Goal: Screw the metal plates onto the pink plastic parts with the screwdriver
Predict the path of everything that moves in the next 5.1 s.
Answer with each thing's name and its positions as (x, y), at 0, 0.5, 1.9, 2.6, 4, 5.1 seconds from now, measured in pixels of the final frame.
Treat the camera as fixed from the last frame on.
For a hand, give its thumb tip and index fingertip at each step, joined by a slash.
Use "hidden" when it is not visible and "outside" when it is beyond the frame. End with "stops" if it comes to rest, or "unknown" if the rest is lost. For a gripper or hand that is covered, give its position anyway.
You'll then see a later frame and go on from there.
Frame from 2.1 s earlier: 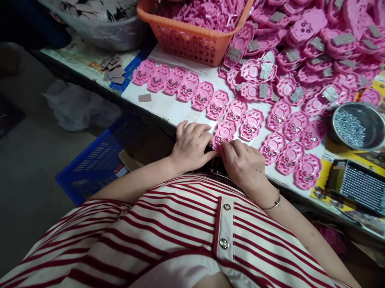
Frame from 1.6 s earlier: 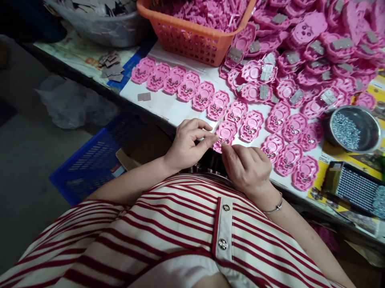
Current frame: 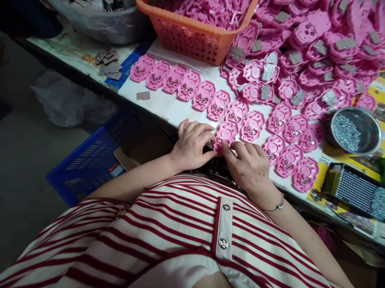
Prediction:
left hand: (217, 149)/(213, 143) (217, 149)/(213, 143) (217, 152)/(220, 126) (218, 151)/(224, 127) (214, 155)/(215, 122) (213, 153)/(218, 121)
right hand: (226, 149)/(224, 143) (227, 150)/(224, 144) (222, 155)/(224, 144) (223, 156)/(224, 145) (226, 159)/(226, 150) (219, 156)/(219, 147)

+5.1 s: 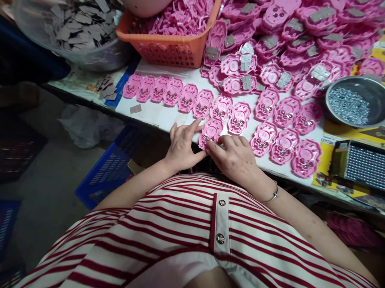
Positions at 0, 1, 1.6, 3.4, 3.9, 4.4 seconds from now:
pink plastic part: (211, 134) (210, 132) (211, 132) hidden (183, 111) (120, 87)
right hand: (209, 151)/(209, 143) (211, 153)/(209, 140) (210, 152)/(209, 140) (218, 153)/(216, 147) (218, 152)/(216, 146) (220, 149)/(216, 142)

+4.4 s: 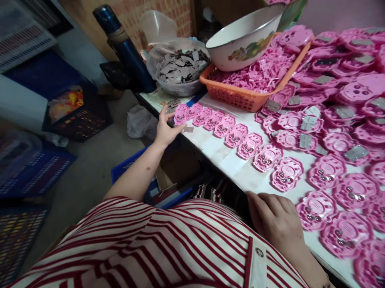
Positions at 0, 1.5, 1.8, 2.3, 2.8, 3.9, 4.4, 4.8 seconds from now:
pink plastic part: (182, 114) (184, 107) (184, 106) (185, 106) (186, 106) (186, 105) (186, 107) (188, 105)
left hand: (187, 125)/(168, 104) (184, 117)/(179, 97) (183, 118)/(179, 99) (183, 116)/(180, 108) (182, 116)/(179, 108) (177, 109)/(179, 101) (177, 114)/(178, 104) (181, 113)/(181, 107)
right hand: (251, 200)/(249, 192) (248, 189)/(248, 183) (248, 188)/(248, 183) (248, 188)/(248, 183) (249, 189)/(248, 183) (249, 187)/(248, 183) stops

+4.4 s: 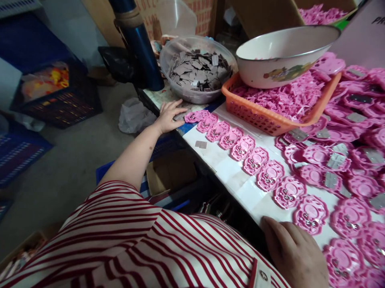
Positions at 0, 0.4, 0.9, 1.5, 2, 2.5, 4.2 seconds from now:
left hand: (184, 122)/(187, 110) (189, 122)/(189, 115) (187, 117)/(189, 112) (189, 110)/(187, 108) stops
right hand: (265, 227)/(265, 220) (265, 226)/(265, 220) (265, 227)/(265, 220) (266, 226)/(266, 220) (248, 189)/(245, 180) (212, 116)/(212, 120) (204, 118)/(206, 123)

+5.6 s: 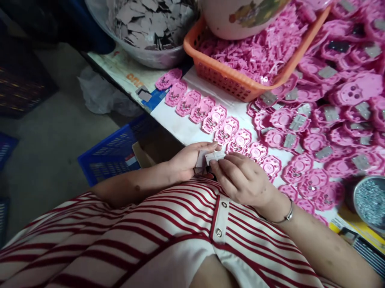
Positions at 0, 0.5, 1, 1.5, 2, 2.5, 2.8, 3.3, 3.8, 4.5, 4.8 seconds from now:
bunch of grey metal plates: (202, 161) (207, 164) (202, 162) (184, 142) (165, 126) (151, 98) (148, 106) (153, 111) (154, 108) (162, 110) (168, 119)
grey metal plate: (213, 158) (224, 156) (219, 148) (197, 128) (176, 78) (172, 66) (171, 73) (167, 84) (162, 82) stops
left hand: (216, 140)/(219, 148) (219, 133)/(224, 151) (220, 143)/(217, 147) (193, 124)/(192, 129) (162, 102)/(167, 107) (146, 76)/(150, 76) (142, 84)/(146, 83) (143, 90)/(147, 90) (138, 87)/(151, 87) (154, 92)/(159, 90) (164, 98)/(169, 100)
right hand: (217, 170)/(210, 167) (223, 171)/(218, 165) (221, 147)/(218, 137) (197, 132)/(197, 122) (178, 81)/(180, 78) (169, 66)/(175, 72) (171, 74)/(176, 75) (166, 83)/(169, 81) (150, 111)/(150, 96) (160, 113)/(159, 111) (171, 100)/(170, 101)

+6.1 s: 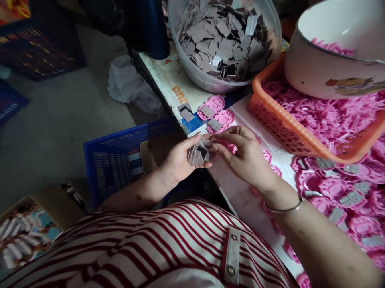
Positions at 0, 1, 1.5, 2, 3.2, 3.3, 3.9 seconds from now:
bunch of grey metal plates: (198, 154) (214, 161) (218, 176) (208, 173) (216, 176) (216, 177) (215, 174)
grey metal plate: hidden hidden (242, 155) (228, 166) (226, 145) stops
left hand: (198, 135)/(211, 135) (214, 138)/(229, 151) (228, 155)/(233, 158) (226, 164)/(220, 166) (221, 151)/(229, 161) (225, 160)/(229, 163) (227, 160)/(223, 160)
right hand: (213, 142)/(213, 135) (212, 169)/(211, 154) (239, 152)/(243, 147) (228, 170)/(221, 158) (222, 164)/(227, 164) (228, 162)/(231, 164) (229, 169)/(234, 162)

